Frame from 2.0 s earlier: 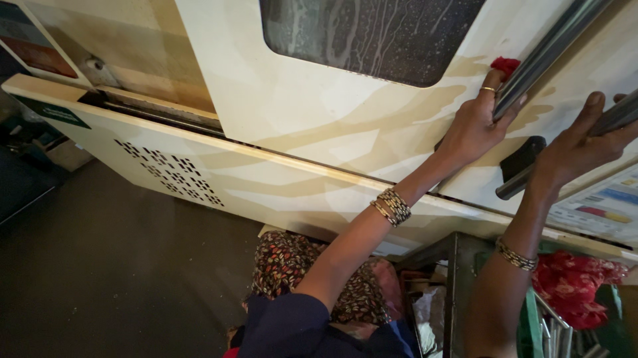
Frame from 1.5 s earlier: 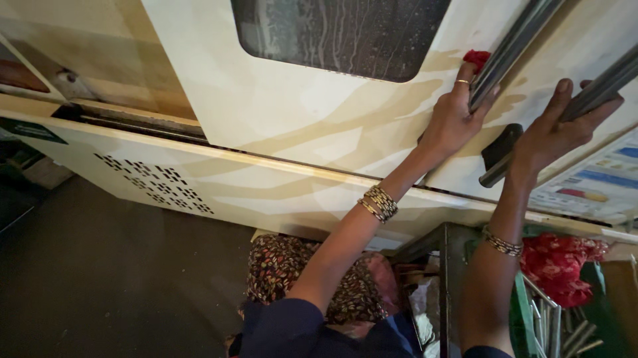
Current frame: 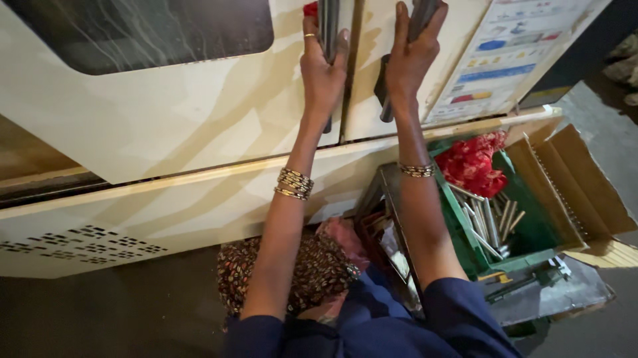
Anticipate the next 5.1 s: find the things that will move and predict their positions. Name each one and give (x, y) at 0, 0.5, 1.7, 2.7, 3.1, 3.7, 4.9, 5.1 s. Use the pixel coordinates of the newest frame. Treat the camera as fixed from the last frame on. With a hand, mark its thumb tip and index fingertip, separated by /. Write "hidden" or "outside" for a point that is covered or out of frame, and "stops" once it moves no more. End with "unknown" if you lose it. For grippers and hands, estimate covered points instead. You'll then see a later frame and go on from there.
cream sliding machine door with window: (194, 80) (194, 75) (156, 77) (158, 80) (157, 78) (152, 81) (85, 104) (74, 110)
left hand: (345, 34)/(314, 11) (353, 35)/(319, 11) (298, 37)/(287, 29) (304, 31)/(295, 27) (310, 36)/(298, 33) (302, 43)/(283, 31) (140, 3)/(126, 13) (120, 9)/(113, 31)
right hand: (403, 9)/(428, 1) (409, 5)/outside (411, 7)/(429, 4) (427, 4)/outside (430, 14)/outside (439, 25)/outside (467, 30)/(456, 37) (467, 35)/(457, 42)

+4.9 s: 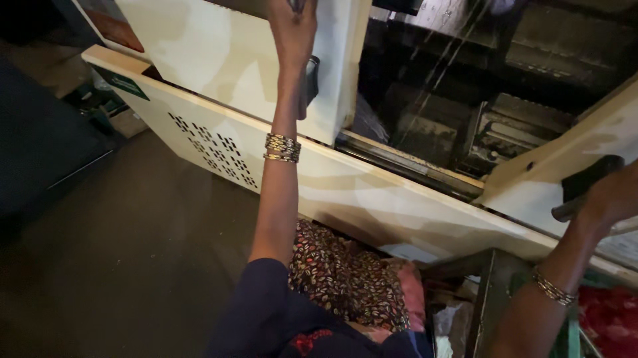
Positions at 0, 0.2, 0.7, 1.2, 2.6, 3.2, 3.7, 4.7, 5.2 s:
cream sliding machine door with window: (234, 45) (225, 46) (218, 51) (227, 48) (217, 45) (217, 44) (211, 44) (195, 37) (232, 36)
left hand: outside outside/(283, 1) outside/(275, 14) outside/(280, 3) (284, 11)/outside (282, 15)/outside (276, 10)/outside outside (321, 5)/outside
right hand: outside/(622, 154) (637, 159)/(620, 160) (634, 168)/(623, 170) (607, 162)/(611, 161) outside outside outside outside outside

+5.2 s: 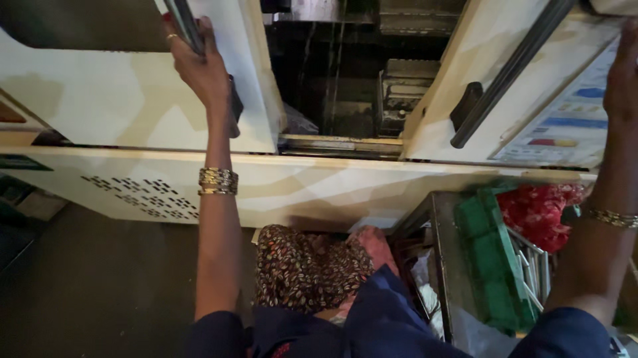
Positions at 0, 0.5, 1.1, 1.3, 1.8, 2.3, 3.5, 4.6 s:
cream sliding machine door with window: (125, 70) (198, 72) (266, 75) (281, 80) (295, 80) (319, 83) (312, 71) (318, 78)
left hand: (204, 19)/(176, 14) (315, 41)/(297, 25) (414, 65)/(395, 46) (436, 70)/(420, 57) (450, 81)/(436, 66) (478, 91)/(467, 73) (465, 62)/(447, 41) (480, 77)/(459, 54)

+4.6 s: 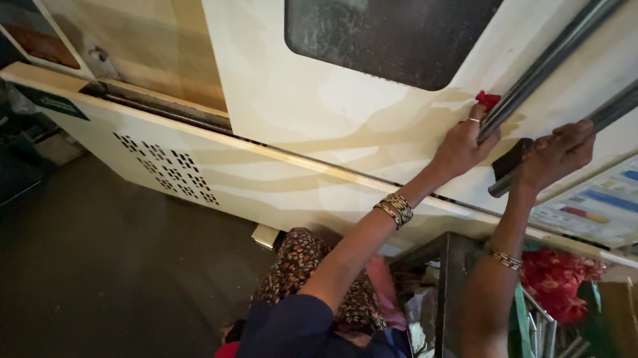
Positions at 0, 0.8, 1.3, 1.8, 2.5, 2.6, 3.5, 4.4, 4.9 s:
cream sliding machine door with window: (349, 94) (345, 93) (345, 96) (343, 96) (337, 94) (336, 92) (335, 93) (327, 90) (323, 88)
left hand: (501, 130)/(486, 104) (495, 136)/(483, 112) (492, 137)/(479, 114) (490, 137)/(476, 112) (485, 136)/(473, 118) (484, 136)/(473, 118) (482, 137)/(471, 117) (471, 136)/(459, 109) (460, 127)/(448, 98)
right hand: (588, 126)/(561, 136) (585, 130)/(556, 141) (581, 131)/(551, 143) (578, 132)/(549, 143) (569, 130)/(545, 142) (568, 130)/(545, 140) (564, 130)/(546, 137) (551, 128)/(533, 136) (536, 120)/(523, 126)

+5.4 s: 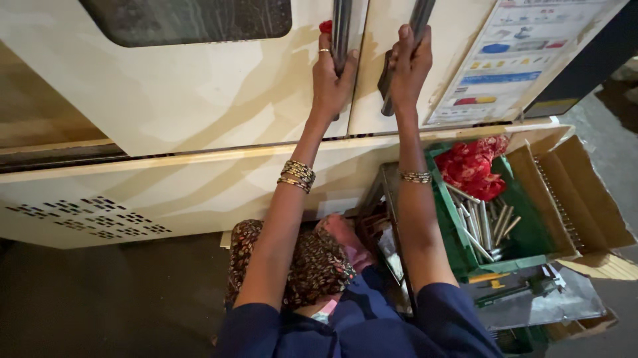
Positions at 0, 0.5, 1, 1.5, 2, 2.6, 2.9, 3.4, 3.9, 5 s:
cream sliding machine door with window: (214, 65) (221, 65) (220, 67) (223, 67) (197, 67) (159, 74) (150, 74) (148, 85) (146, 88) (156, 94)
steel rod: hidden hidden (466, 194) (470, 191) (470, 180) (442, 125) (432, 103) (410, 64) (347, 7) outside
left hand: (353, 51)/(341, 41) (355, 58)/(342, 47) (365, 57)/(348, 37) (363, 47)/(351, 40) (327, 46)/(311, 39) (257, 50)/(241, 39) (239, 47)/(224, 39) (231, 53)/(215, 43) (231, 65)/(212, 53) (227, 74)/(213, 68)
right hand: (407, 25)/(402, 31) (462, 138)/(467, 132) (462, 195)/(476, 182) (483, 179)/(488, 185) (456, 177)/(463, 174) (443, 117)/(447, 119) (438, 91)/(433, 96) (440, 54)/(422, 65) outside outside

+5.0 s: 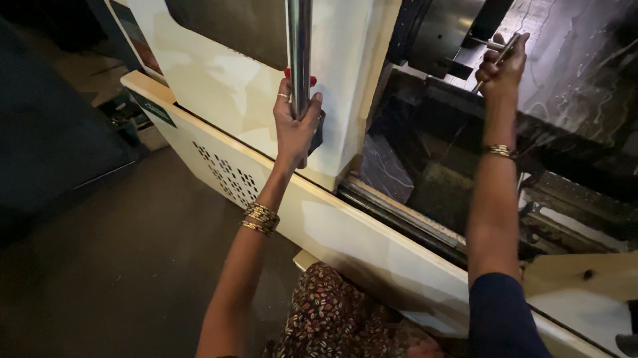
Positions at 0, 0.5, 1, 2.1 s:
steel rod: (489, 44) (516, 63) (519, 68) (491, 117)
steel rod: (500, 58) (489, 45) (498, 46) (494, 35)
left hand: (320, 95)/(312, 83) (323, 98)/(313, 85) (331, 97)/(319, 81) (338, 75)/(325, 58)
right hand: (539, 20)/(503, 24) (511, 34)/(508, 39) (500, 50)/(510, 39) (480, 119)/(499, 88)

